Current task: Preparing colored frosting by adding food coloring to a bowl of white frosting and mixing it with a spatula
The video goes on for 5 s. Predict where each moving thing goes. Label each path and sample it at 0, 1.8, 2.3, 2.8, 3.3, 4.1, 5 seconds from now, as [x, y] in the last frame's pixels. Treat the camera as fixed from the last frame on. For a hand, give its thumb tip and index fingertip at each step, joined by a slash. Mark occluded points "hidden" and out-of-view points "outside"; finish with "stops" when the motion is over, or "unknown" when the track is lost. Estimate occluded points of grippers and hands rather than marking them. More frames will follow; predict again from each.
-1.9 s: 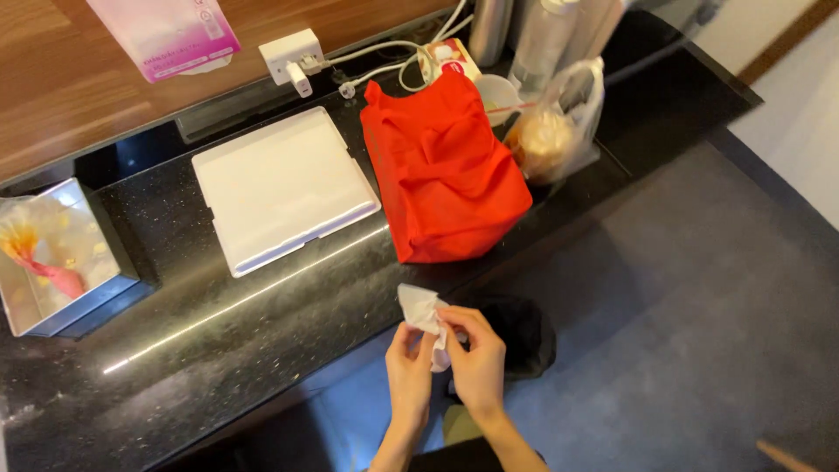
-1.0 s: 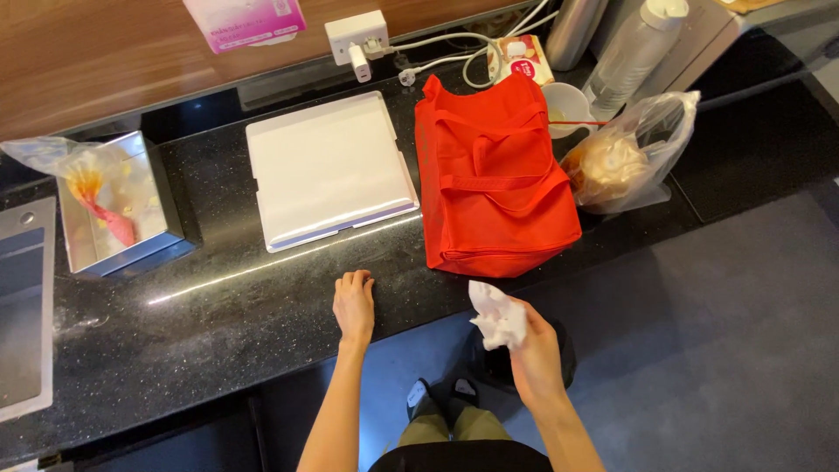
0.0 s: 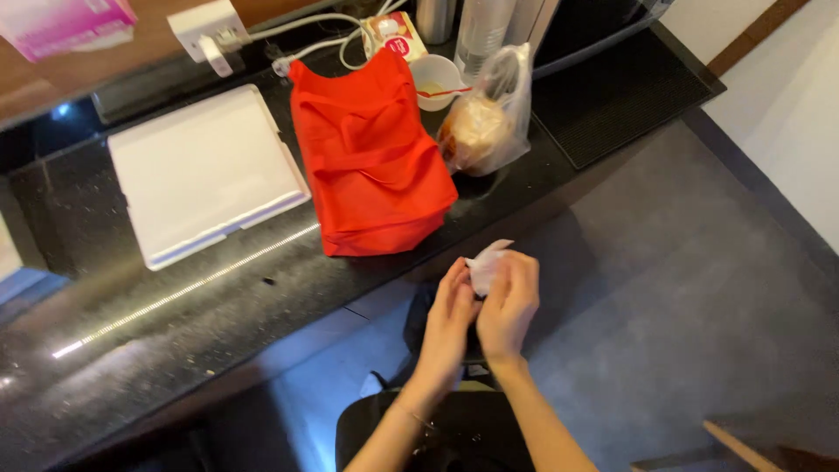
right hand: [492, 267]/[484, 271] outside outside outside outside outside outside

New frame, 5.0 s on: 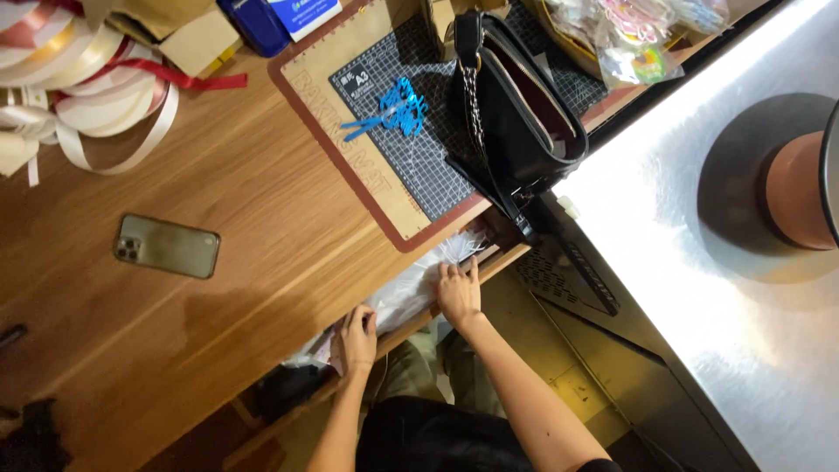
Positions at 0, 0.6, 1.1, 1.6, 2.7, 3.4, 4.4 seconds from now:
wooden drawer: [374, 334] [384, 339] [403, 408] hidden hidden hidden hidden
clear plastic piping bag: [400, 296] [400, 275] [368, 383] [620, 309] outside outside outside
left hand: [373, 317]/[370, 314] [374, 311]/[361, 302] [319, 404]/[313, 407] outside unknown
right hand: [440, 282]/[442, 271] [451, 307]/[447, 295] [526, 365]/[519, 340] [662, 295]/[608, 248] outside outside outside

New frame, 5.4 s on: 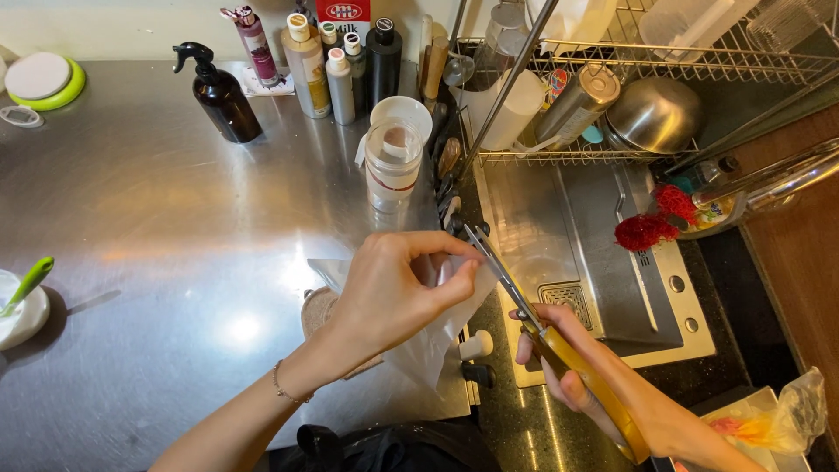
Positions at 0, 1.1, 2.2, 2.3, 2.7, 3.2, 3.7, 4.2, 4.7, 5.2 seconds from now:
clear plastic piping bag: [433, 321] [400, 319] [107, 446] [74, 452] [66, 339] [159, 363] [194, 421] outside outside outside
yellow-handled scissors: [551, 341] [633, 342] [495, 308] [464, 312] stops
left hand: [474, 264]/[482, 269] [381, 253]/[397, 247] [31, 387]/[54, 372] [33, 392]/[60, 376] outside [117, 425]/[114, 427] [235, 444]/[240, 449] outside outside outside
right hand: [562, 371]/[513, 326] [616, 307]/[623, 313] [500, 332]/[467, 308] [474, 335]/[447, 319] [65, 393]/[70, 382] [240, 342]/[316, 306] [239, 413]/[227, 416] outside outside outside

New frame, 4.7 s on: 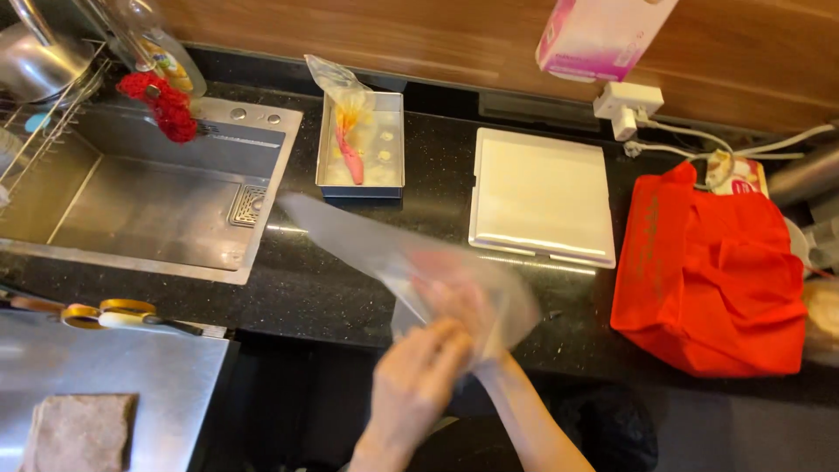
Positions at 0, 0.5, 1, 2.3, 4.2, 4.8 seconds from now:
clear plastic piping bag: [413, 275] [405, 311] [563, 359] [291, 441] outside outside
left hand: [446, 343]/[458, 342] [499, 384]/[494, 378] [441, 402]/[455, 377] [194, 457]/[230, 437] outside outside
right hand: [456, 283]/[402, 278] [438, 301]/[398, 304] [445, 281]/[427, 278] [395, 416]/[375, 402] outside outside

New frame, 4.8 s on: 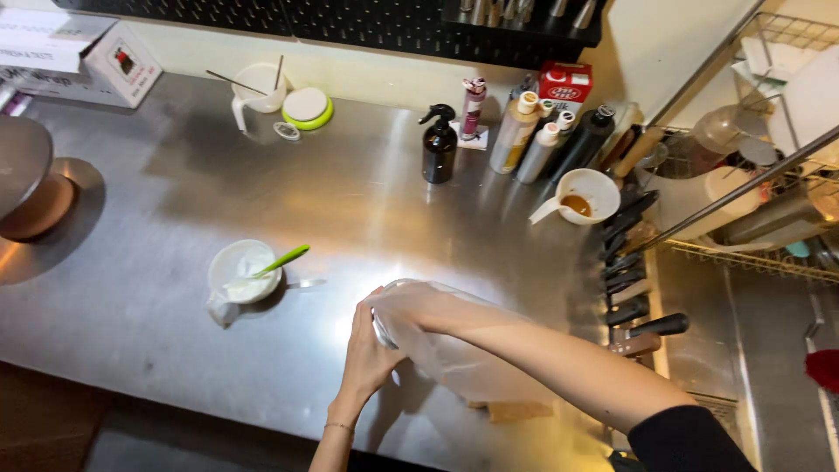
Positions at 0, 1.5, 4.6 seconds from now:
clear plastic piping bag: [459, 344] [401, 339] [442, 283]
tall clear plastic cup: [397, 319] [393, 348] [436, 293]
yellow food coloring bottle: [514, 134] [514, 134] [508, 115]
left hand: [418, 341]/[388, 289] [389, 369]/[382, 303] [272, 288]/[277, 295]
right hand: [414, 324]/[400, 328] [436, 342]/[437, 324] [491, 118]/[537, 123]

